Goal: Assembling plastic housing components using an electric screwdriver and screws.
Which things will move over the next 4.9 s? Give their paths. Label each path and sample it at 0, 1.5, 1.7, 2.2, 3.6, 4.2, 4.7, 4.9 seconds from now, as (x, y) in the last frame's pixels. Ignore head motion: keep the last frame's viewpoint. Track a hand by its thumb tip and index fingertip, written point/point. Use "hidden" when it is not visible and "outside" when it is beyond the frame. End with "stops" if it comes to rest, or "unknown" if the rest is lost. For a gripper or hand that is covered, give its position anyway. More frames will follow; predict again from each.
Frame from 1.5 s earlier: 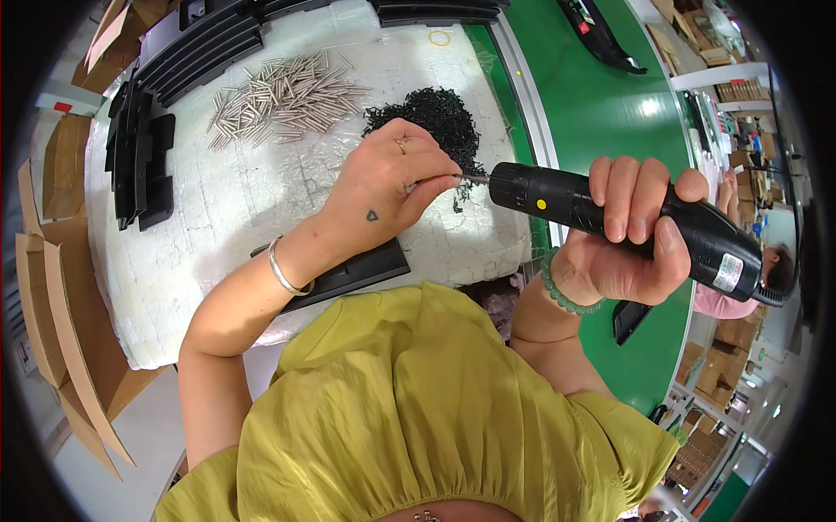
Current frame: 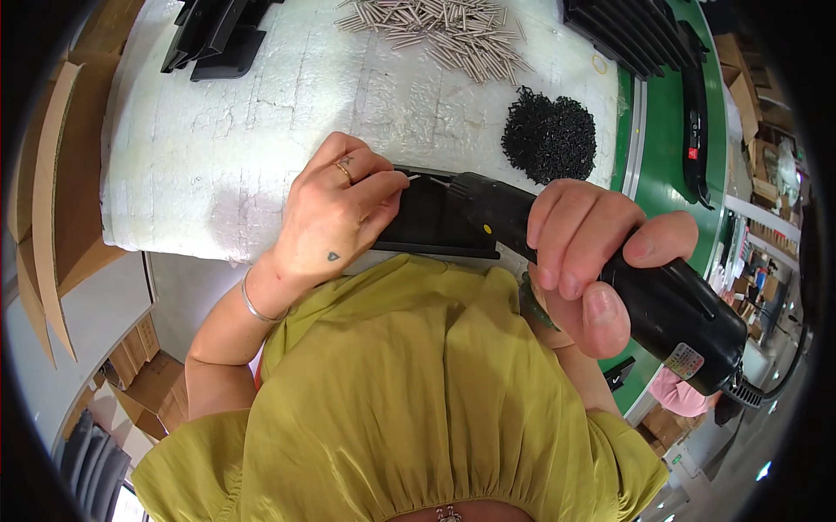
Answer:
black electric screwdriver: (601, 268) (650, 251) (691, 276) (676, 274) (691, 315) (672, 302) (663, 313) (633, 303)
black plastic housing panel: (425, 219) (435, 211) (439, 211) (463, 219) (435, 216) stops
small silver spring: (410, 179) (411, 186) (411, 187) hidden hidden (419, 196) (419, 196) hidden
metal screwdriver bit: (440, 183) hidden (594, 213) (587, 215) (612, 212) (581, 204) (564, 212) (507, 206)
left hand: (388, 191)/(399, 180) (404, 206)/(408, 200) (401, 205)/(404, 198) (489, 197)/(497, 187) (567, 199)/(569, 187) (498, 122)/(508, 110) (425, 109)/(430, 100) (410, 188)/(416, 178)
right hand: (586, 304)/(646, 246) (573, 260)/(625, 186) (695, 269)/(723, 241) (674, 258)/(700, 239) (708, 351)/(743, 327) (675, 329)/(714, 307) (670, 339)/(710, 312) (624, 341)/(678, 304)

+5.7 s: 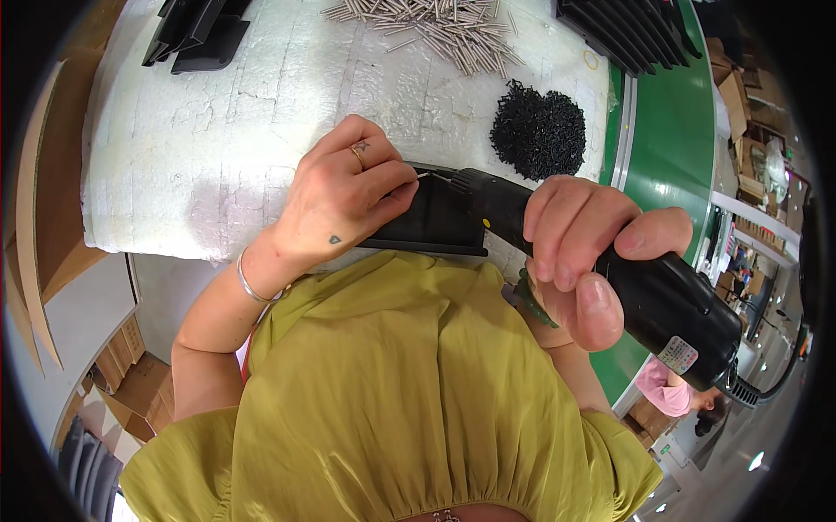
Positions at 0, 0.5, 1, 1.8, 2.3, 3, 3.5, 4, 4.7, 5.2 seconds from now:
black electric screwdriver: (601, 268) (573, 267) (670, 280) (674, 276) (683, 315) (666, 302) (646, 283) (594, 230) (566, 230) (596, 222)
black plastic housing panel: (418, 215) (421, 215) (438, 211) hidden hidden hidden hidden hidden hidden hidden
small silver spring: (421, 176) (422, 181) (413, 192) hidden hidden hidden hidden hidden hidden hidden
small silver spring: hidden hidden hidden hidden hidden hidden hidden (395, 147) (402, 149) (411, 164)
metal screwdriver bit: (443, 179) (417, 168) (536, 192) (581, 214) (591, 225) (557, 194) (496, 178) (408, 145) (378, 134) (395, 134)
left hand: (400, 185)/(409, 176) (407, 196)/(403, 189) (410, 213)/(426, 182) (452, 157)/(464, 137) (540, 212)/(543, 195) (414, 44)/(404, 34) (380, 134)/(384, 122) (378, 162)/(382, 155) (387, 170)/(389, 161) (395, 178)/(394, 173)
right hand: (575, 285)/(636, 245) (507, 302)/(576, 257) (677, 314)/(727, 266) (683, 276)/(710, 250) (704, 357)/(738, 329) (668, 332)/(716, 302) (652, 325)/(708, 280) (565, 260)/(638, 198) (515, 267)/(582, 193) (602, 315)/(687, 222)

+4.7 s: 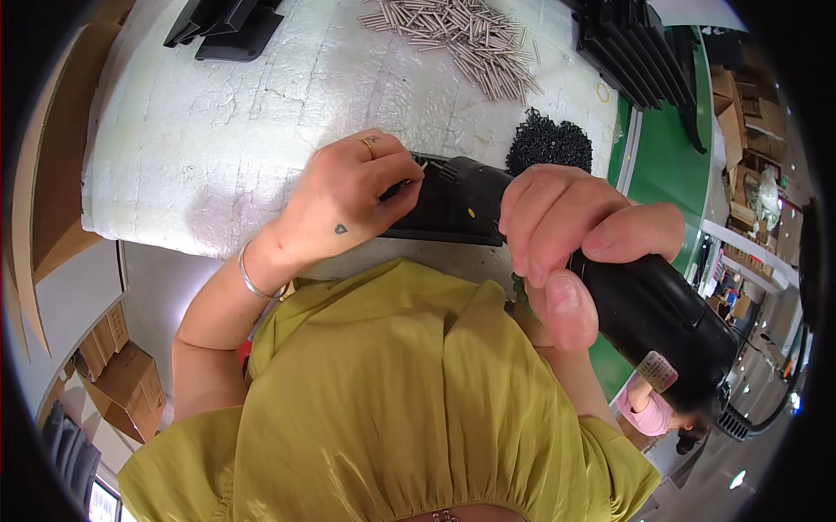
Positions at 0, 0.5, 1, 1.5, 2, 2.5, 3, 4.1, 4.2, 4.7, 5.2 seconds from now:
black electric screwdriver: (590, 268) (617, 265) (641, 254) (596, 259) (573, 86) (647, 106) (550, 28) (561, 75) (560, 75) (573, 78) (597, 86)
metal screwdriver bit: (435, 164) (448, 165) (487, 182) (520, 16) outside hidden hidden hidden hidden hidden hidden
left hand: (406, 186)/(410, 178) (413, 194)/(414, 189) (409, 165)/(418, 151) (520, 93)/(552, 76) outside unknown
right hand: (545, 295)/(607, 240) (615, 337)/(686, 271) (672, 305)/(709, 248) (575, 343)/(662, 299) (506, 269)/(492, 168) unknown

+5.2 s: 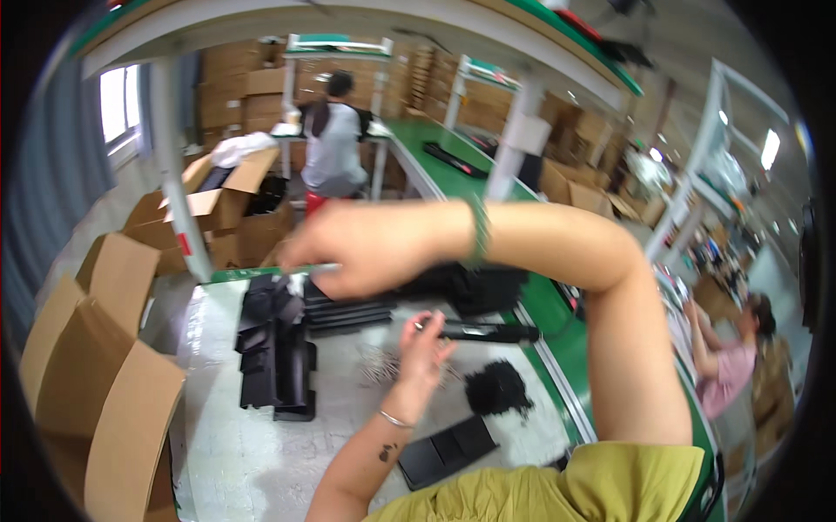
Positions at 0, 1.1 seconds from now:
black electric screwdriver: (481, 333) (561, 347)
left hand: (440, 315)/(434, 311) (425, 466)/(422, 421)
right hand: (332, 280)/(300, 264) (553, 381)/(551, 356)

